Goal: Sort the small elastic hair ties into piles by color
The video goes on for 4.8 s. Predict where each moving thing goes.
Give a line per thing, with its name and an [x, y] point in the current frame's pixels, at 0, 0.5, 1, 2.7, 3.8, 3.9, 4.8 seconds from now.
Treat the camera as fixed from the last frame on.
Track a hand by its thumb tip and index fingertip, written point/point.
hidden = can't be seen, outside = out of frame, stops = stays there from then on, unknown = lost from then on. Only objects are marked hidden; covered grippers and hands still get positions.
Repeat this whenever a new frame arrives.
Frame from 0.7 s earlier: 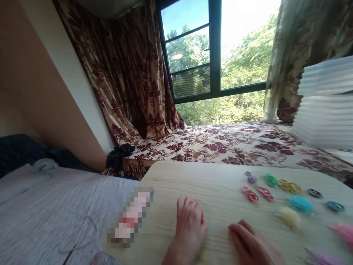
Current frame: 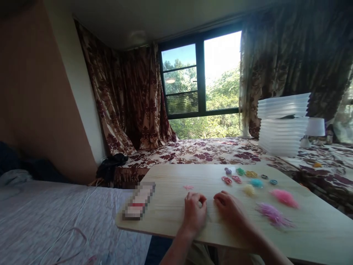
left hand: [202, 200]/[206, 201] [207, 197]/[212, 197] [207, 198]/[211, 195] [207, 198]/[211, 195] [207, 195]/[210, 197] stops

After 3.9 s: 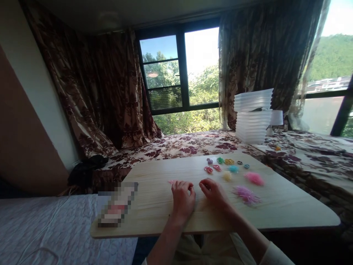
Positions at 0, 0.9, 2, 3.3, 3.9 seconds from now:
small pink hair tie: hidden hidden hidden [173, 181] [172, 192]
left hand: [190, 187]/[194, 188] [191, 188]/[195, 190] [191, 187]/[194, 187] [166, 183]/[166, 183] [165, 191]/[169, 191]
right hand: [197, 185]/[197, 180] [230, 170]/[232, 168] [201, 186]/[200, 189] stops

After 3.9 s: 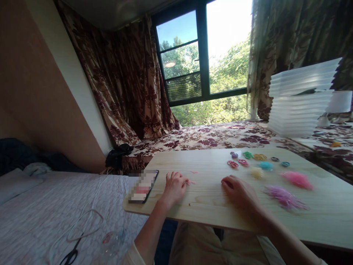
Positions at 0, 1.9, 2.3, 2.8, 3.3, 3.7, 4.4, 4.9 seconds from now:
small turquoise hair tie: hidden hidden hidden hidden hidden [217, 185] [261, 167] hidden
left hand: [184, 182]/[189, 182] [180, 180]/[178, 175] [183, 182]/[181, 176] [203, 181]/[201, 180] [208, 182]/[211, 183] [211, 183]/[215, 183] [182, 181]/[185, 179] [181, 181]/[184, 180]
right hand: [222, 182]/[223, 184] [223, 182]/[221, 184] [224, 182]/[222, 185] [219, 182]/[222, 181] [215, 185]/[216, 182] [215, 184]/[217, 183] [260, 167]/[263, 165] [247, 169]/[250, 168]

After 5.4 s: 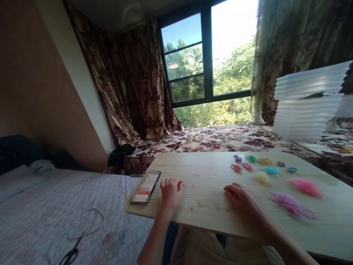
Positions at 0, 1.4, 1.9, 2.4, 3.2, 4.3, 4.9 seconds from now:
small pink hair tie: [196, 174] hidden [189, 180] [188, 183] hidden [185, 184] [185, 184]
left hand: [179, 184]/[183, 183] [195, 180]/[193, 174] [192, 179]/[190, 173] [192, 180]/[190, 174] [206, 190]/[206, 193] [216, 205]/[224, 205] [218, 202]/[225, 202]
right hand: [226, 189]/[224, 194] [227, 190]/[224, 194] [226, 191]/[224, 195] [227, 190]/[224, 195] [227, 193]/[223, 195] [251, 207]/[244, 201] unknown

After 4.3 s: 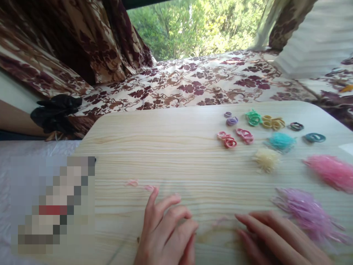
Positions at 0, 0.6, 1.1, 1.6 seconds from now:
left hand: [184, 223]/[196, 227] [188, 218]/[199, 216] [196, 229]/[205, 231] [187, 222]/[198, 223]

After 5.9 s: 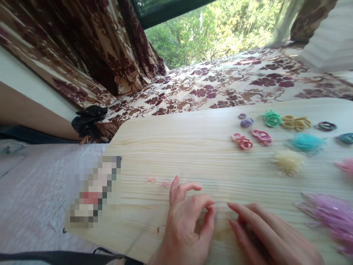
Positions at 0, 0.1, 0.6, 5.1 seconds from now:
left hand: [204, 205]/[215, 207] [204, 206]/[216, 207] [209, 210]/[222, 205] [192, 208]/[194, 205]

